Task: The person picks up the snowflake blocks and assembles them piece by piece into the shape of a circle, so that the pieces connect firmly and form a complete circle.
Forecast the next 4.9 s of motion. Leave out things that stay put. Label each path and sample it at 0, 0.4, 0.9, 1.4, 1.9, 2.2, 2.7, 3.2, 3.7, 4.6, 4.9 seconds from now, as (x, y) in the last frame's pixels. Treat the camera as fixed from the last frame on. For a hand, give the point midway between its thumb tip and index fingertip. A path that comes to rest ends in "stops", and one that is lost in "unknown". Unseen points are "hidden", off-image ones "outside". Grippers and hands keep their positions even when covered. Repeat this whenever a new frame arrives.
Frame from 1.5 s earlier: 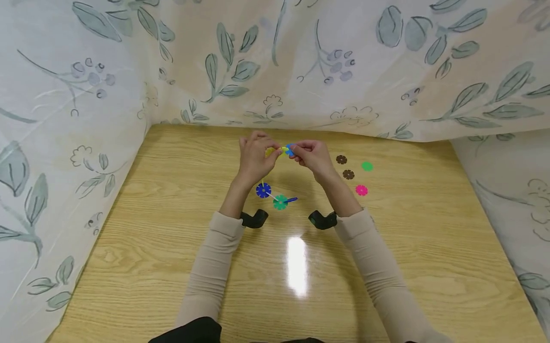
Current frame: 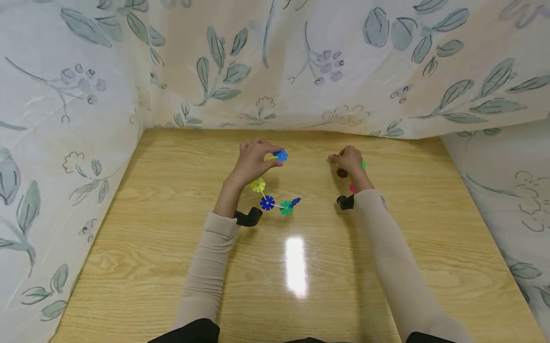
brown snowflake block: (333, 159) (332, 159) (305, 146) (293, 151) (289, 151) (290, 152) (291, 153) (288, 150) (284, 153) stops
right hand: (337, 158) (336, 158) (311, 144) (299, 150) (294, 152) (294, 152) (295, 151) (292, 151) (290, 155) (341, 176) (341, 174)

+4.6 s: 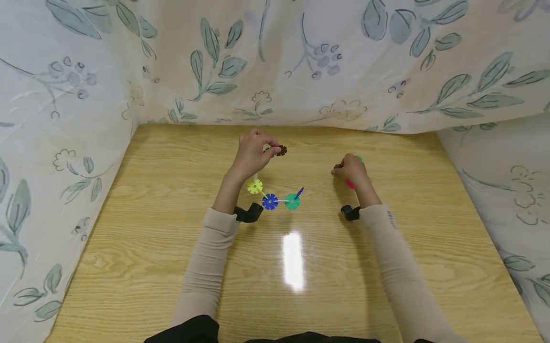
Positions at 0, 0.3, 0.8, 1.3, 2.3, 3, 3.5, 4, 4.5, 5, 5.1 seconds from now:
brown snowflake block: (338, 168) (336, 169) (322, 153) (295, 150) (287, 152) (287, 148) (292, 152) (285, 149) (282, 149) (288, 147) (288, 147)
pink snowflake block: (350, 184) (350, 184) (350, 184) (350, 184) (350, 184) (350, 184) (350, 184) (353, 182) (353, 182) (309, 147) (305, 147)
right hand: (338, 172) (338, 170) (320, 155) (295, 145) (289, 146) (291, 143) (296, 143) (357, 181) (354, 184) (310, 148) (305, 146)

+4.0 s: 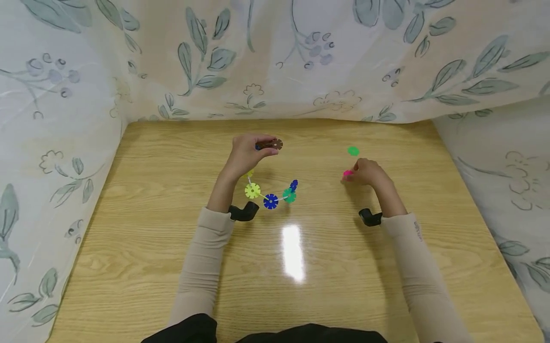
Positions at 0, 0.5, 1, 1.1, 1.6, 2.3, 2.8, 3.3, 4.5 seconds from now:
multicolored snowflake block chain: (253, 191) (251, 191) (257, 190) (258, 190) (260, 190) (269, 195) (272, 202) (269, 202) (274, 199)
light blue snowflake block: (259, 146) (256, 146) (262, 144) (262, 144) (262, 144) (263, 157) (263, 167) stops
brown snowflake block: (267, 145) (264, 144) (270, 142) (271, 142) (269, 142) (269, 148) (267, 160) (261, 160) (263, 157)
brown snowflake block: (278, 144) (275, 143) (281, 141) (281, 141) (279, 140) (277, 143) (275, 153) (268, 153) (270, 149)
pink snowflake block: (348, 174) (348, 174) (301, 141) (297, 141) (289, 142) (287, 143) (285, 146) (276, 146) (278, 143)
light green snowflake block: (353, 151) (353, 151) (353, 151) (353, 151) (353, 151) (353, 151) (353, 151) (351, 151) (300, 138)
right hand: (352, 174) (350, 176) (304, 141) (299, 140) (292, 145) (290, 145) (288, 148) (349, 143) (305, 133)

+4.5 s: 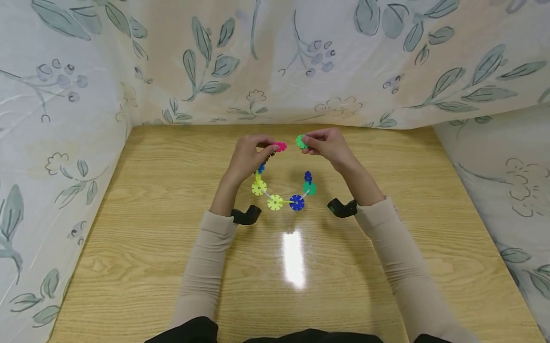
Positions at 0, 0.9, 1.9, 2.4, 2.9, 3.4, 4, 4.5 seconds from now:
multicolored snowflake block chain: (275, 202) (279, 205) (284, 208) (292, 196) (300, 188) (303, 189) (303, 189) hidden
light blue snowflake block: (261, 169) (264, 173) (260, 179) (260, 176) (264, 179) (267, 181) (267, 180) hidden
pink snowflake block: (280, 147) (281, 150) (275, 151) (269, 145) (273, 147) (276, 149) (275, 148) hidden
light green snowflake block: (302, 142) (289, 149) (285, 148) (276, 139) (280, 143) (282, 146) (284, 145) hidden
right hand: (306, 138) (291, 143) (295, 141) (304, 162) (297, 147) stops

